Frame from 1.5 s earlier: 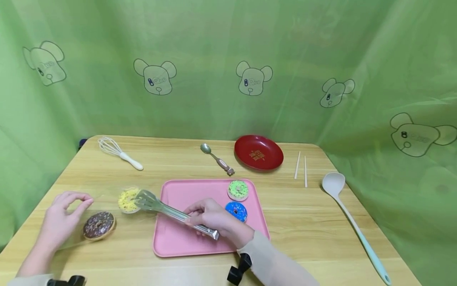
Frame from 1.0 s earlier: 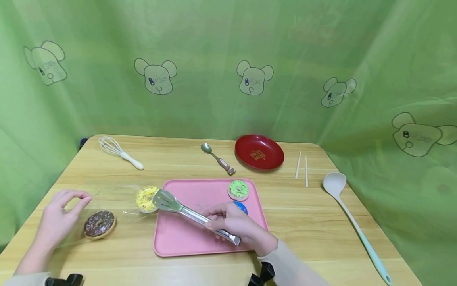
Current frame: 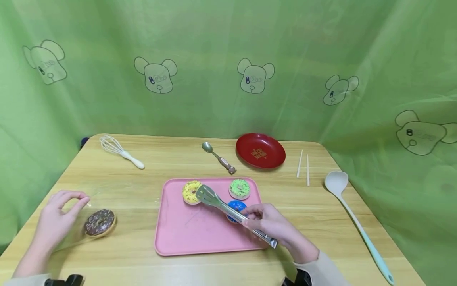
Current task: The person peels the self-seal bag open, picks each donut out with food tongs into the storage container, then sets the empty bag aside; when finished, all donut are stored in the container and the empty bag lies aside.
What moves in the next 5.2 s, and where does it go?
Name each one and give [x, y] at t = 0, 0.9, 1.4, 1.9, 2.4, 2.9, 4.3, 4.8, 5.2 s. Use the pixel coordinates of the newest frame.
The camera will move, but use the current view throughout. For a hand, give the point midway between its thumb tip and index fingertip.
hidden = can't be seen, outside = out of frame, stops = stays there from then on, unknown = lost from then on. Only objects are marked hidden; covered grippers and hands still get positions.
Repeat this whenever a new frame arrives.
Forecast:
metal food tongs: [234, 214] [239, 210] [236, 200] [217, 208] [196, 209] [185, 213] [140, 217] [142, 217] [150, 215]
chocolate sprinkled donut: [100, 222] [100, 222] [100, 222] [100, 222] [100, 222] [100, 222] [92, 218] [91, 218] [99, 215]
right hand: [252, 217] [255, 210] [256, 203] [238, 211] [216, 212] [206, 214] [163, 218] [163, 217] [173, 216]

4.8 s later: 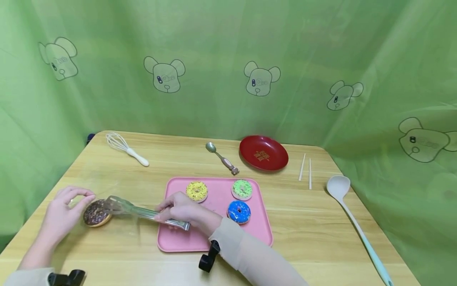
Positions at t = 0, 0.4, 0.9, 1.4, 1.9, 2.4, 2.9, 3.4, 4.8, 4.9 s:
metal food tongs: [147, 213] [155, 212] [166, 212] [161, 211] [163, 207] [170, 207] [161, 206] [159, 200] [159, 206] [162, 206]
chocolate sprinkled donut: [98, 213] [105, 210] [116, 210] [116, 210] [116, 208] [121, 213] [115, 210] [116, 208] [114, 204] [116, 203]
right hand: [168, 214] [177, 214] [188, 214] [182, 215] [185, 210] [190, 210] [183, 208] [181, 204] [179, 207] [182, 207]

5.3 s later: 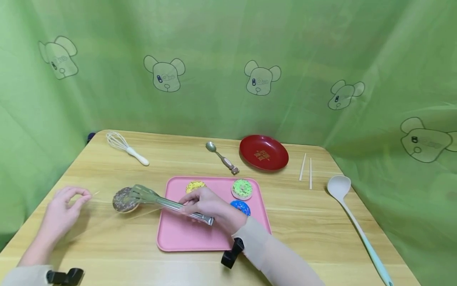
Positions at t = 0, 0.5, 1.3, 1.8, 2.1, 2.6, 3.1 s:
metal food tongs: [171, 205] [185, 201] [229, 218] [230, 230] [235, 228] [271, 211] [311, 217]
chocolate sprinkled donut: [126, 200] [140, 193] [182, 204] [183, 221] stops
right hand: [192, 207] [205, 205] [249, 221] [252, 233] [256, 231] [290, 217] [328, 221]

